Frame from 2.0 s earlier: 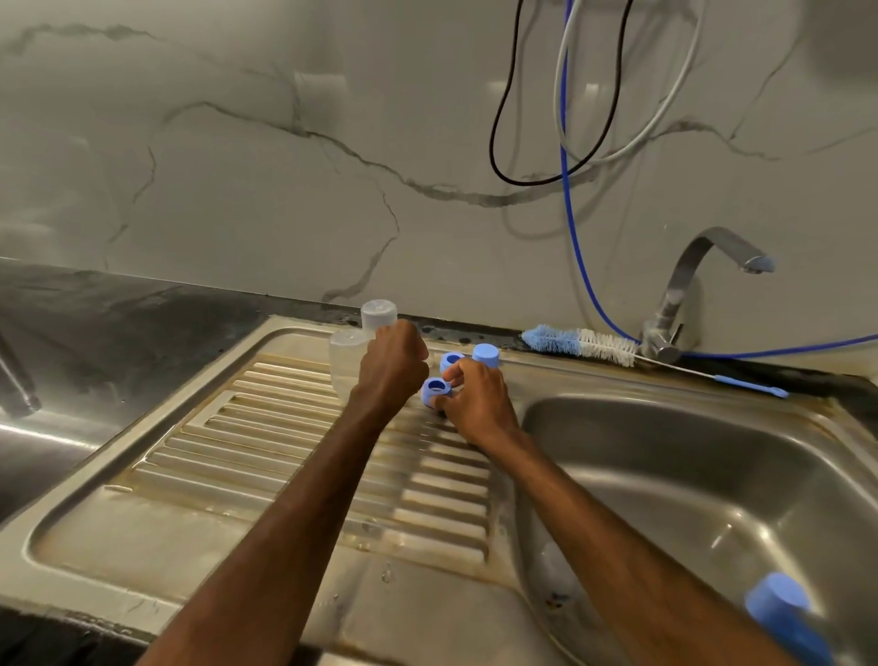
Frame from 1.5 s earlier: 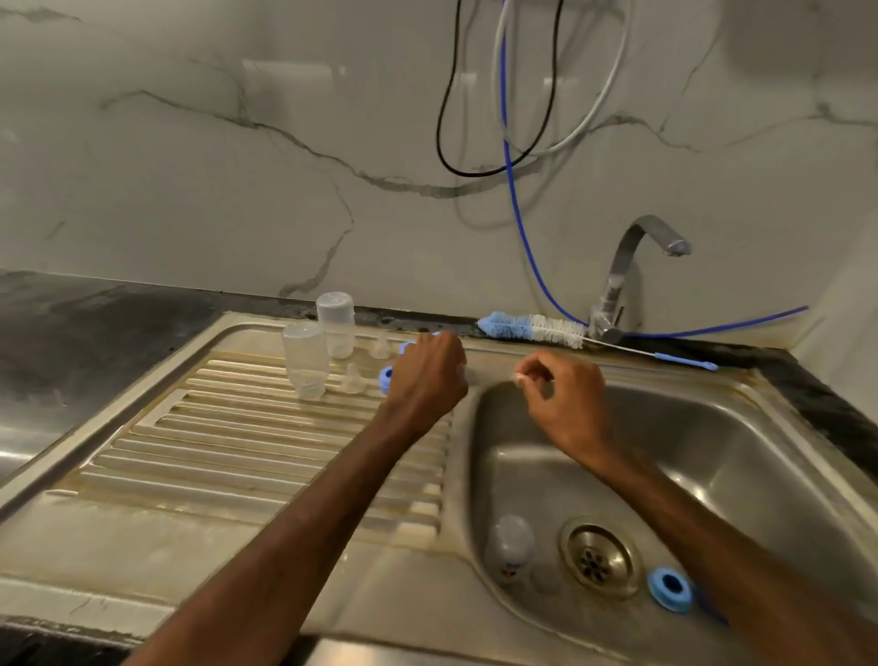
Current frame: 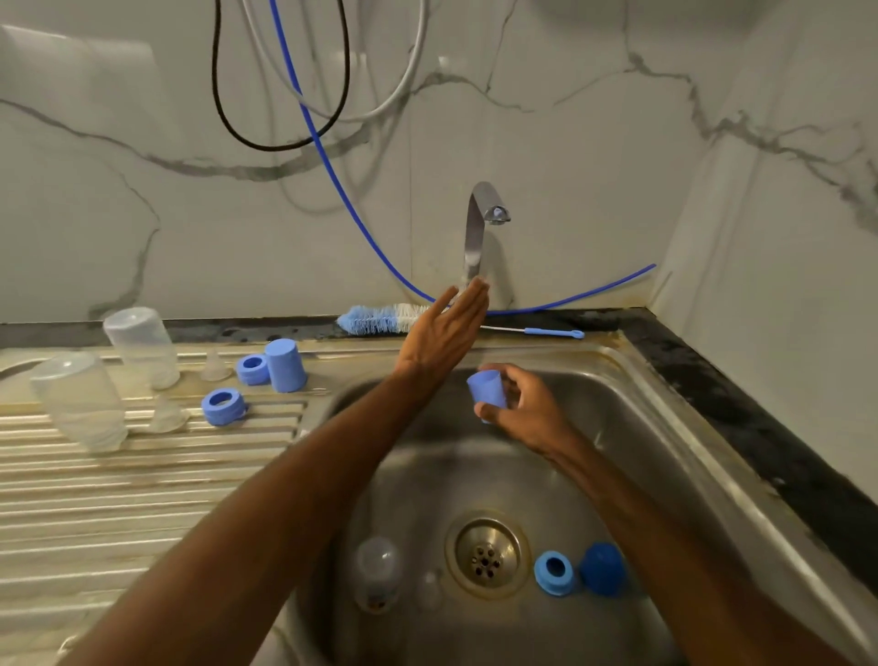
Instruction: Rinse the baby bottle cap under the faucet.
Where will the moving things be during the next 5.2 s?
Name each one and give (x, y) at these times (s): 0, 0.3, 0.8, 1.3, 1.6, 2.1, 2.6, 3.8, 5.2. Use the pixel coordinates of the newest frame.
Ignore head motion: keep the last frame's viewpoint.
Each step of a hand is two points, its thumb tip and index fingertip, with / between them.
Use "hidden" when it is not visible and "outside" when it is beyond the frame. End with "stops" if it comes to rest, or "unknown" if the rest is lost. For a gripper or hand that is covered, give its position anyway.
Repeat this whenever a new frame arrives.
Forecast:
light blue bottle cap: (487, 390) (474, 403) (472, 404) (476, 402) (478, 394) (482, 409) (479, 408) (477, 393) (473, 387)
left hand: (452, 327)/(491, 296) (429, 363)/(454, 308) (461, 415)/(460, 397) (453, 411)/(455, 406) (455, 413)/(470, 430) (462, 387)/(475, 388) (496, 404)/(482, 374) (477, 379)/(471, 372) (461, 438)/(453, 414)
right hand: (476, 411)/(486, 373) (461, 424)/(473, 383) (460, 427)/(470, 388) (467, 423)/(477, 381) (469, 417)/(484, 370) (479, 386)/(475, 407) (487, 402)/(459, 416) (485, 367)/(476, 388) (457, 408)/(475, 367)

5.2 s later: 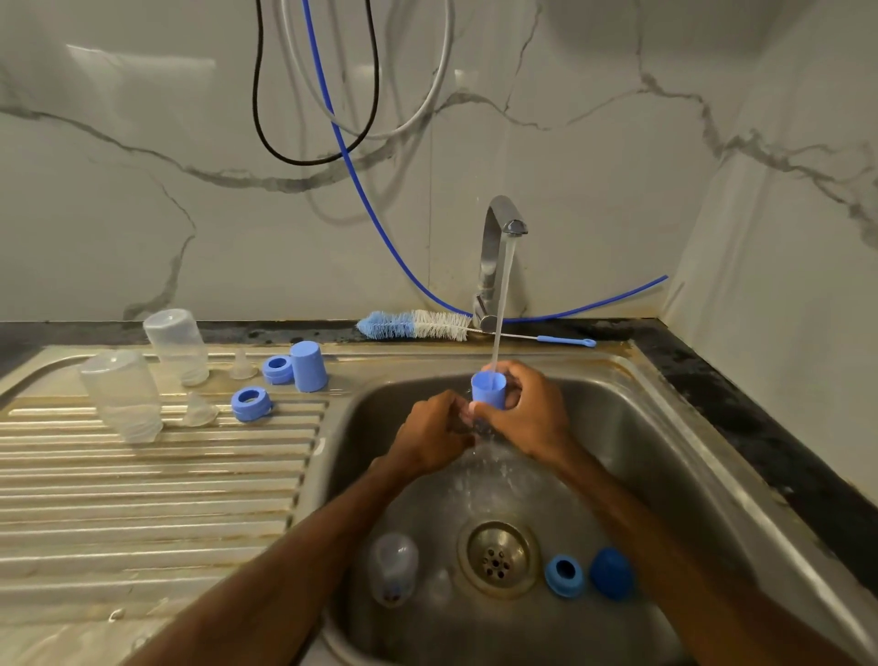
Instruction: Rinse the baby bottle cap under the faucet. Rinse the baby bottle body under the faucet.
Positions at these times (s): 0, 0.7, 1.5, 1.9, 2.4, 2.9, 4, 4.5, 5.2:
light blue bottle cap: (488, 390) (498, 395) (510, 397) (507, 388) (382, 388) (302, 388) stops
clear baby bottle with printed logo: (392, 568) (392, 568) (392, 568) (392, 568) (392, 568) (392, 568) (392, 568) (420, 484) (505, 399)
left hand: (475, 441)/(468, 418) (491, 369)/(475, 301) (479, 444)/(490, 419) (463, 437)/(483, 428) (328, 407)/(326, 395) (268, 413)/(270, 408) (392, 439)/(389, 415) (409, 431)/(395, 412) (488, 370)/(487, 360)
right hand: (471, 411)/(489, 373) (478, 409)/(493, 372) (492, 418)/(505, 381) (493, 408)/(509, 368) (376, 417)/(385, 374) (290, 417)/(314, 378) (396, 574)/(395, 516) (414, 499)/(426, 459) (482, 401)/(494, 384)

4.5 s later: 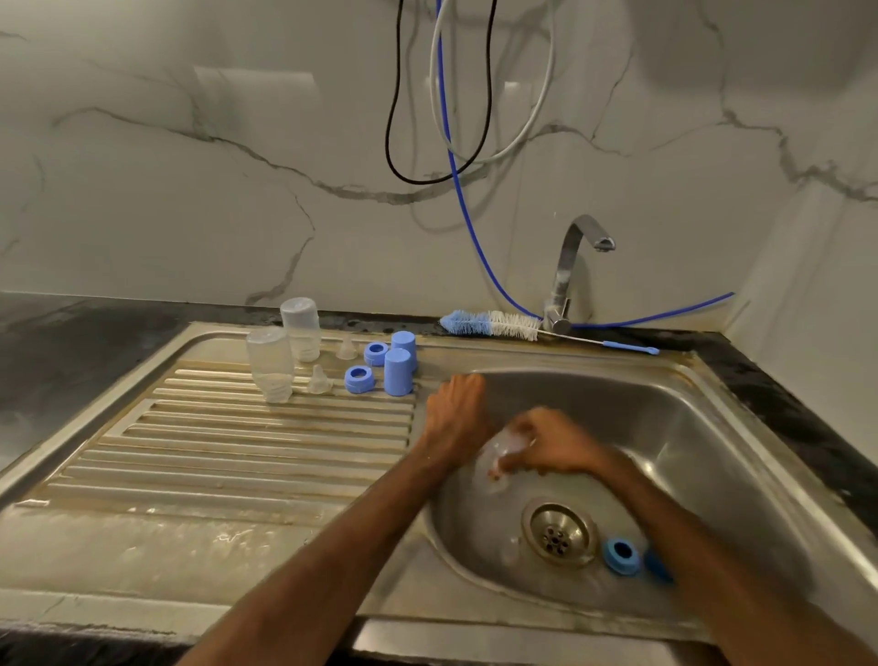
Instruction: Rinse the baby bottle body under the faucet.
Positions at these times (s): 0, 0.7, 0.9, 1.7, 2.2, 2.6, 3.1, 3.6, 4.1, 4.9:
clear baby bottle with printed logo: (499, 459) (574, 394) (575, 391) (556, 402) (556, 391) (560, 390) (555, 397) (576, 400) (555, 421) (562, 399)
left hand: (494, 412)/(481, 395) (563, 367)/(561, 358) (559, 341)/(574, 300) (533, 391)/(531, 342) (524, 393)/(533, 385) (529, 384)/(529, 383) (532, 374)/(546, 377) (551, 380)/(565, 403) (543, 388)/(555, 393) (531, 376)/(551, 393)
right hand: (497, 469)/(504, 439) (555, 393)/(565, 380) (555, 395)/(574, 377) (543, 410)/(565, 376) (539, 407)/(562, 374) (543, 405)/(568, 373) (540, 412)/(558, 383) (584, 380)/(552, 418) (546, 432)/(553, 397) (548, 407)/(566, 371)

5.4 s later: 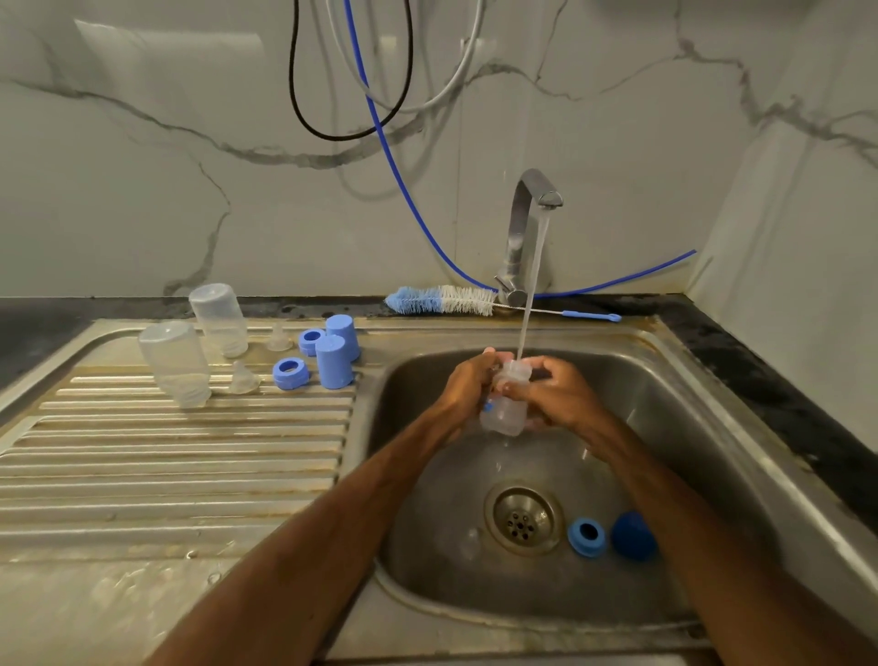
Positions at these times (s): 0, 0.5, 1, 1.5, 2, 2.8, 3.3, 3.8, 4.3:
clear baby bottle with printed logo: (506, 398) (529, 368) (514, 408) (512, 388) (518, 379) (527, 385) (525, 374) (519, 373) (524, 379)
left hand: (494, 353)/(512, 362) (502, 353)/(521, 367) (480, 355)/(498, 369) (484, 354)/(503, 370) (485, 356)/(504, 371) (517, 348)/(533, 372) (533, 369)/(526, 347) (515, 359)/(506, 343) (532, 373)/(519, 343)
right hand: (500, 389)/(515, 372) (538, 354)/(512, 389) (502, 411)/(510, 382) (497, 393)/(512, 355) (500, 386)/(520, 348) (531, 365)/(515, 392) (534, 374)/(509, 409) (529, 369)/(508, 386) (547, 375)/(508, 387)

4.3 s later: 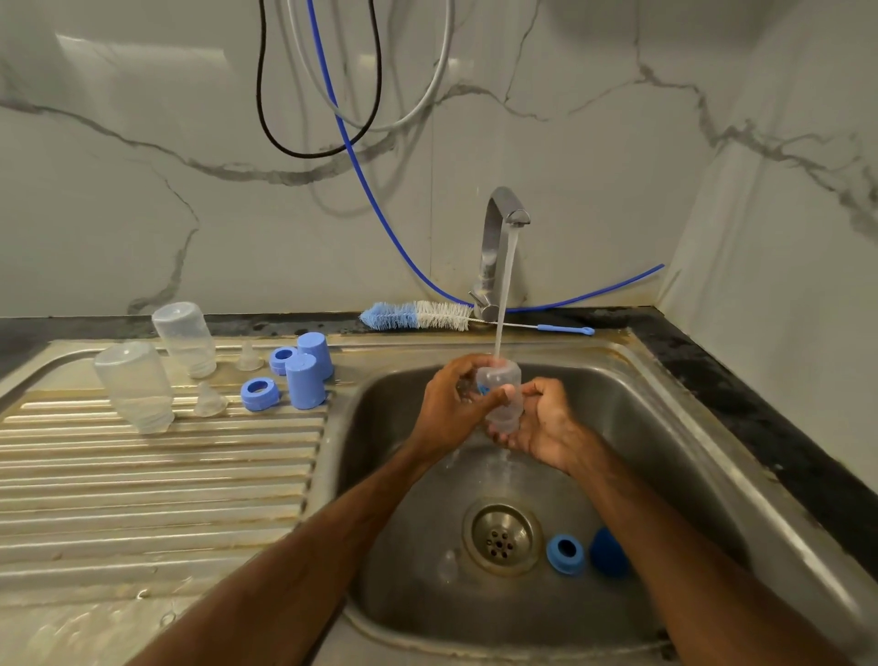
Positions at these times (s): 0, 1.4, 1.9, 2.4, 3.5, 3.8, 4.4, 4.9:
clear baby bottle with printed logo: (499, 394) (494, 383) (480, 393) (498, 387) (503, 398) (496, 405) (508, 349) (488, 396)
left hand: (507, 388)/(494, 358) (497, 371)/(488, 359) (455, 363)/(464, 382) (500, 382)/(491, 359) (478, 366)/(472, 298) (488, 361)/(481, 291) (461, 366)/(470, 319) (407, 406)/(427, 385)
right hand: (522, 390)/(485, 403) (510, 355)/(496, 389) (482, 371)/(495, 392) (523, 397)/(513, 401) (491, 420)/(504, 380) (485, 424)/(497, 389) (485, 361)/(513, 317) (468, 418)/(484, 381)

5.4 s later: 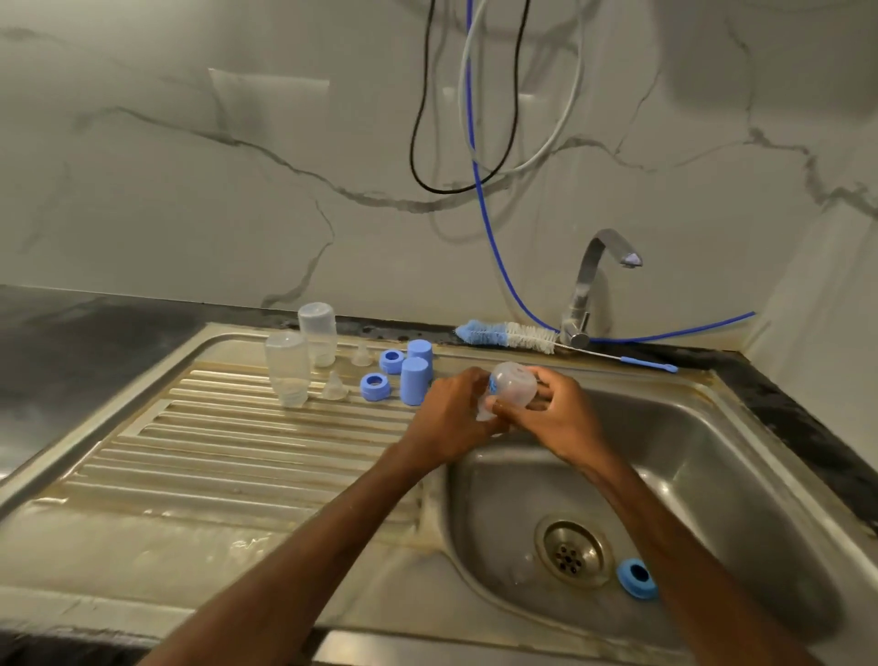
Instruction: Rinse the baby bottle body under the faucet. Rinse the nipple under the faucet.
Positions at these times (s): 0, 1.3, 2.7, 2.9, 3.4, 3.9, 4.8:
clear baby bottle with printed logo: (506, 391) (263, 397) (262, 408) stops
clear bottle nipple: (523, 567) hidden hidden hidden (583, 391) (576, 391) (584, 404)
left hand: (512, 422)/(494, 378) (296, 420)/(248, 403) (523, 429)/(518, 428) (538, 403)/(541, 372) (573, 336)/(592, 314) (539, 396)/(545, 361) (566, 410)/(575, 395)
right hand: (486, 406)/(509, 371) (434, 433)/(426, 431) (509, 575)/(507, 553) (521, 476)/(524, 474) (582, 384)/(590, 378) (565, 413)/(574, 393) (577, 408)/(577, 398)

